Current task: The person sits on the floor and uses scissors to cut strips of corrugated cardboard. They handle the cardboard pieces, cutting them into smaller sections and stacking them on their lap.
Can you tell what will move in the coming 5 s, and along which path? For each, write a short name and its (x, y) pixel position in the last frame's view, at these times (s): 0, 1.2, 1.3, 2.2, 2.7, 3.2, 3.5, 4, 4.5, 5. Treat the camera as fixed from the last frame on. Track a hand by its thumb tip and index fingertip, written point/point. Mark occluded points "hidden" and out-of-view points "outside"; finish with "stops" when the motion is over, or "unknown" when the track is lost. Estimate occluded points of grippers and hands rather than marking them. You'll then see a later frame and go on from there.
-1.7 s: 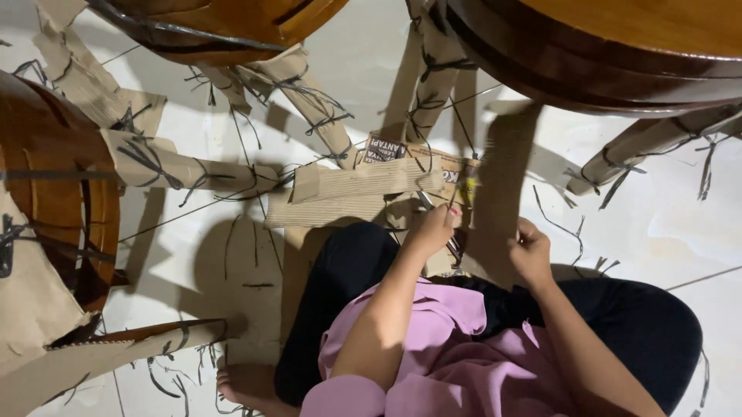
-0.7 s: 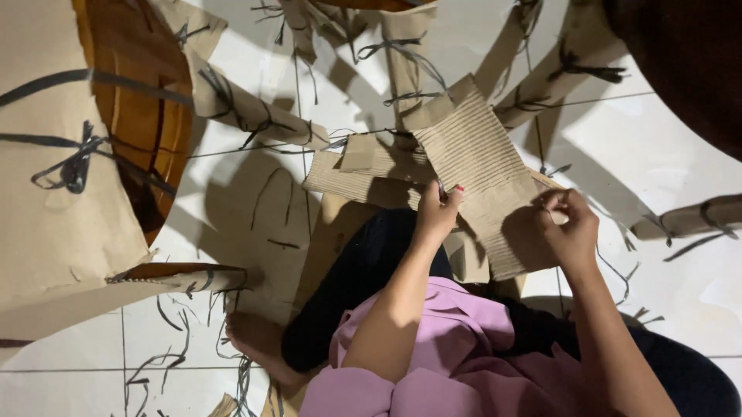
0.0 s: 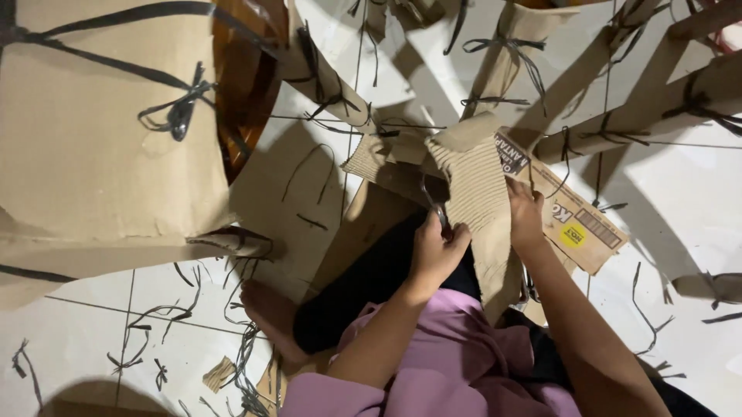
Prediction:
printed Kopikap cardboard strip: (559, 206) (559, 206) (559, 206) (559, 206) (557, 200) (567, 198) (567, 198) (595, 185) stops
ribbed corrugated cardboard piece: (478, 203) (425, 247) (415, 242) (407, 251) (405, 250) (407, 254) (406, 254) (405, 253) (404, 254) (410, 252)
ribbed corrugated cardboard strip: (383, 162) (383, 162) (383, 162) (381, 197) (382, 195) (374, 186) (371, 189) (365, 187) stops
bunch of black plastic ties: hidden hidden hidden hidden (482, 226) (495, 232) (481, 217) (517, 239) (477, 224) (547, 259)
left hand: (462, 227)/(450, 227) (425, 263)/(417, 249) (436, 267)/(412, 248) (419, 260)/(395, 254) (419, 264)/(395, 253) (420, 259)/(394, 244) (418, 262)/(394, 251) (419, 259)/(391, 249) (416, 263)/(389, 253) (418, 262)/(392, 245)
right hand: (496, 208)/(493, 181) (457, 283)/(456, 267) (453, 285)/(450, 268) (465, 204)/(458, 185) (478, 228)/(477, 223) (494, 250)/(497, 212) (479, 226)/(465, 206) (530, 243)/(532, 239) (480, 233)/(479, 215) (572, 255)/(563, 256)

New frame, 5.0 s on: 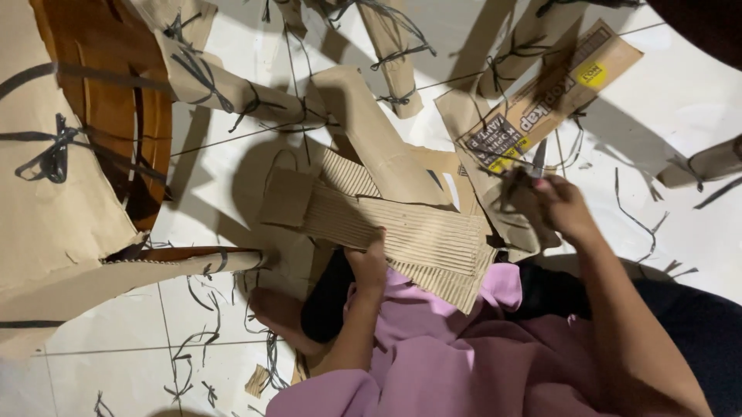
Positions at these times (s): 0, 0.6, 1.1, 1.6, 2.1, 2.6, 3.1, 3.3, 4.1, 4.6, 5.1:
scissors with dark handles: (539, 162) (539, 162) (539, 162) (531, 183) (531, 191) (524, 197) (498, 204) (499, 200) outside (531, 244) (641, 242)
ribbed corrugated cardboard piece: (377, 224) (381, 230) (384, 226) (378, 223) (380, 225) (380, 225) (382, 226) (379, 227) (500, 255) (473, 218) (553, 269)
smooth brown cardboard strip: (373, 139) (373, 139) (373, 139) (373, 139) (373, 139) (373, 139) (373, 139) (373, 139) (682, 257) (499, 204) (603, 223)
ribbed corrugated cardboard strip: (348, 176) (356, 183) (357, 182) (355, 176) (357, 178) (359, 178) (360, 179) (359, 180) (528, 202) (555, 235) (492, 177)
bunch of black plastic ties: (516, 191) (559, 221) (548, 182) (543, 201) (529, 208) (530, 208) (502, 220) (506, 216) outside (543, 256) (645, 259)
left hand: (385, 230)/(360, 222) (388, 232)/(365, 218) (390, 231)/(363, 222) (387, 231)/(362, 221) (391, 229)/(362, 216) (391, 231)/(368, 217) (391, 231)/(371, 219) (392, 228)/(367, 213) (501, 269)/(484, 265) (506, 244)/(496, 256) (553, 231)/(525, 222)
right hand: (538, 180)/(532, 184) (562, 213)/(574, 206) (549, 186)/(557, 164) (531, 209)/(539, 212) (514, 223)/(538, 228) (531, 215)/(537, 216) (478, 233)/(501, 226) (494, 234)/(510, 222) (694, 312)/(737, 320) (518, 282)/(537, 268) (600, 263)/(626, 265)

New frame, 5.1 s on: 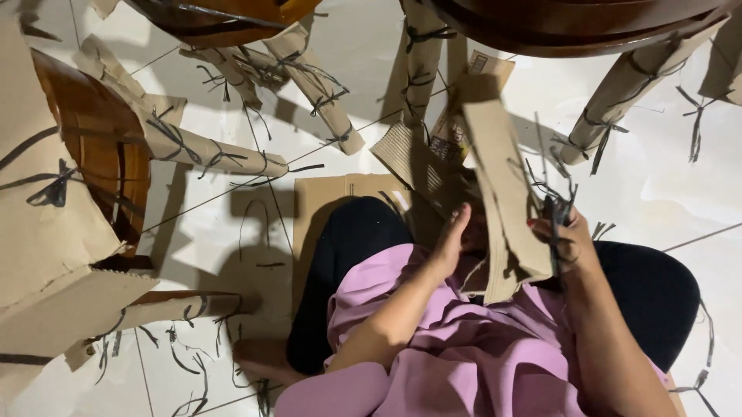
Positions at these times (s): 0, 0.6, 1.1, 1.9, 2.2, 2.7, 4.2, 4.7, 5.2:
scissors with dark handles: (550, 197) (560, 184) (528, 200) (526, 199) (529, 199) (512, 201) (455, 213) (442, 190) (429, 186)
ribbed corrugated cardboard piece: (493, 237) (511, 214) (481, 226) (483, 185) (474, 181) (470, 195) (430, 239) (411, 204) (401, 202)
smooth brown cardboard strip: (504, 180) (523, 168) (500, 179) (516, 175) (515, 170) (497, 174) (413, 220) (372, 184) (352, 182)
ribbed corrugated cardboard strip: (417, 168) (428, 179) (434, 152) (446, 153) (443, 149) (434, 158) (369, 201) (371, 190) (364, 196)
bunch of black plastic ties: (556, 208) (566, 207) (537, 206) (541, 208) (534, 208) (520, 209) (471, 220) (457, 198) (446, 197)
left hand: (470, 195)/(462, 207) (462, 209)/(455, 207) (467, 230)/(464, 230) (505, 223)/(529, 201) (507, 227)/(512, 214) (511, 253)/(514, 210) (394, 242)/(404, 240) (330, 192)/(316, 175) (322, 170)/(328, 169)
right hand: (525, 222)/(546, 219) (519, 223)/(526, 203) (508, 224)/(524, 219) (507, 227)/(526, 219) (507, 227)/(528, 226) (499, 217)/(509, 222) (451, 247)/(474, 239) (442, 224)/(456, 209) (433, 224)/(442, 212)

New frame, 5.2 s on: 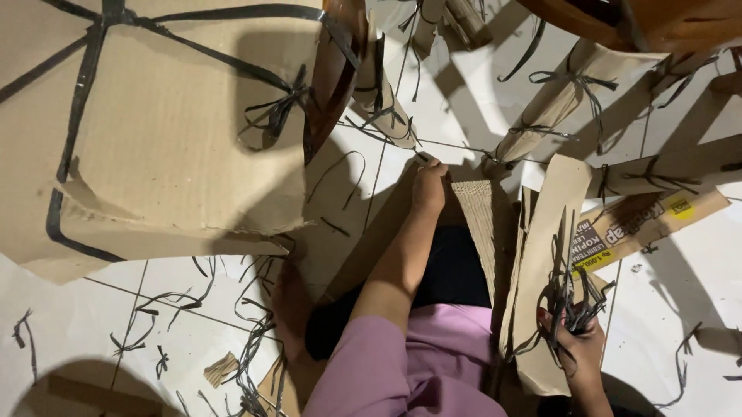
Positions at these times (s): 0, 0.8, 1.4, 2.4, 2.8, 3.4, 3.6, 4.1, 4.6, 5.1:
scissors with dark handles: (566, 278) (601, 323) (605, 339) (665, 361) (690, 387) (684, 388) (686, 388) (689, 406) (670, 383) (665, 387)
ribbed corrugated cardboard piece: (518, 266) (545, 300) (572, 284) hidden hidden hidden hidden hidden hidden hidden
smooth brown cardboard strip: (550, 266) (587, 294) (603, 305) (670, 322) (699, 346) (689, 347) (687, 355) (690, 371) (677, 347) (675, 348)
ribbed corrugated cardboard strip: (481, 232) (526, 244) (543, 256) (632, 267) (654, 301) (651, 300) (661, 301) (679, 304) (651, 279) (638, 276)
bunch of black plastic ties: (576, 301) (601, 351) (605, 372) (658, 388) (681, 413) (676, 411) (677, 415) outside (660, 413) outside
short black plastic tie: (424, 159) (451, 212) outside (628, 405) (636, 394) (638, 396) (625, 380) (647, 406) (653, 360) (661, 364)
left hand: (443, 164)/(446, 165) (438, 210)/(439, 208) outside (637, 415)/(642, 407) outside/(643, 389) outside/(662, 413) outside/(646, 397) outside outside outside
right hand: (542, 316)/(558, 310) (580, 346)/(598, 357) (574, 371)/(590, 366) (641, 381)/(645, 376) (648, 404)/(664, 404) (642, 405)/(659, 407) (639, 404)/(660, 408) (644, 416)/outside (632, 403)/(648, 411) (622, 405)/(642, 416)

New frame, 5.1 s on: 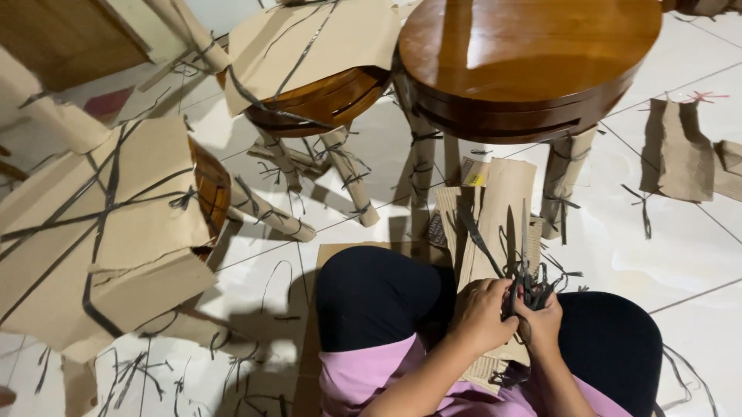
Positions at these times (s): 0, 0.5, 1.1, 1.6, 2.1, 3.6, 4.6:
scissors with dark handles: (517, 264) (504, 266) (492, 267) (370, 273) (363, 223) (293, 313) (252, 415)
ribbed corrugated cardboard piece: hidden hidden hidden (307, 297) (298, 224) (176, 380) hidden
smooth brown cardboard strip: (499, 237) (482, 239) (466, 233) (326, 252) (326, 195) (205, 328) outside
ribbed corrugated cardboard strip: (449, 214) (430, 222) (409, 219) (254, 249) (255, 226) (141, 415) outside
bunch of black plastic ties: (532, 287) (518, 290) (503, 296) (391, 291) (373, 251) (321, 323) (283, 411)
short black plastic tie: (480, 243) (459, 252) (438, 249) (323, 287) (327, 253) (241, 367) outside
left hand: (511, 318)/(510, 282) (489, 328)/(486, 287) (451, 351)/(446, 311) (321, 376)/(329, 378) (286, 349)/(294, 361) outside outside
right hand: (512, 295)/(526, 292) (495, 299)/(511, 295) (483, 306)/(498, 300) (372, 304)/(385, 310) (354, 268)/(375, 262) (316, 315)/(323, 317) outside

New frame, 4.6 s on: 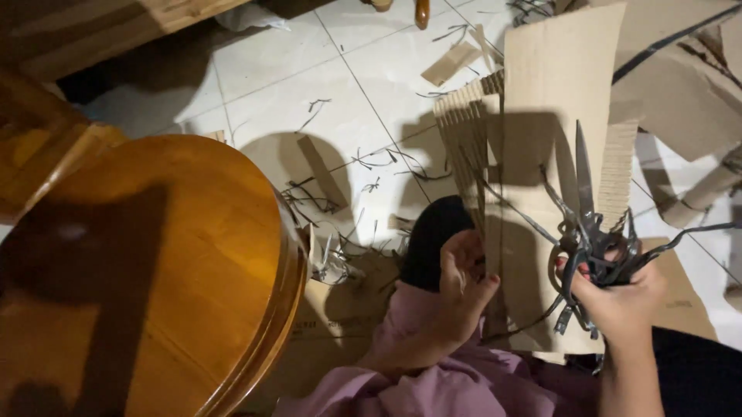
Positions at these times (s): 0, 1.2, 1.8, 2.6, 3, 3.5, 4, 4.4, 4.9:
scissors with dark handles: (587, 226) (544, 223) (542, 254) (583, 232) (546, 212) (494, 204) (491, 224) (498, 214) hidden
smooth brown cardboard strip: (554, 174) (493, 182) (487, 198) (527, 173) (504, 194) (468, 207) (473, 228) (485, 227) (485, 227)
ribbed corrugated cardboard strip: (466, 151) (428, 208) (416, 220) (445, 184) (453, 189) hidden hidden hidden hidden
bunch of black plastic ties: (601, 255) (549, 243) (549, 260) (585, 245) (557, 232) (501, 219) (491, 231) (501, 224) (501, 224)
short black plastic tie: (510, 208) (462, 220) (452, 230) (485, 201) hidden hidden hidden hidden hidden
left hand: (493, 276)/(477, 238) (512, 297)/(466, 265) (511, 316)/(467, 279) (523, 328)/(496, 287) (503, 304)/(474, 272) (498, 276)/(478, 247) (489, 279)/(483, 248) (481, 287)/(486, 270) (540, 262)/(544, 251)
right hand: (567, 262)/(584, 275) (522, 257)/(533, 251) (528, 276)/(536, 260) (558, 260)/(569, 234) (534, 245)/(550, 224) (493, 238)/(505, 221) (502, 247)/(502, 226) (598, 280)/(588, 255) (481, 197)/(467, 186)

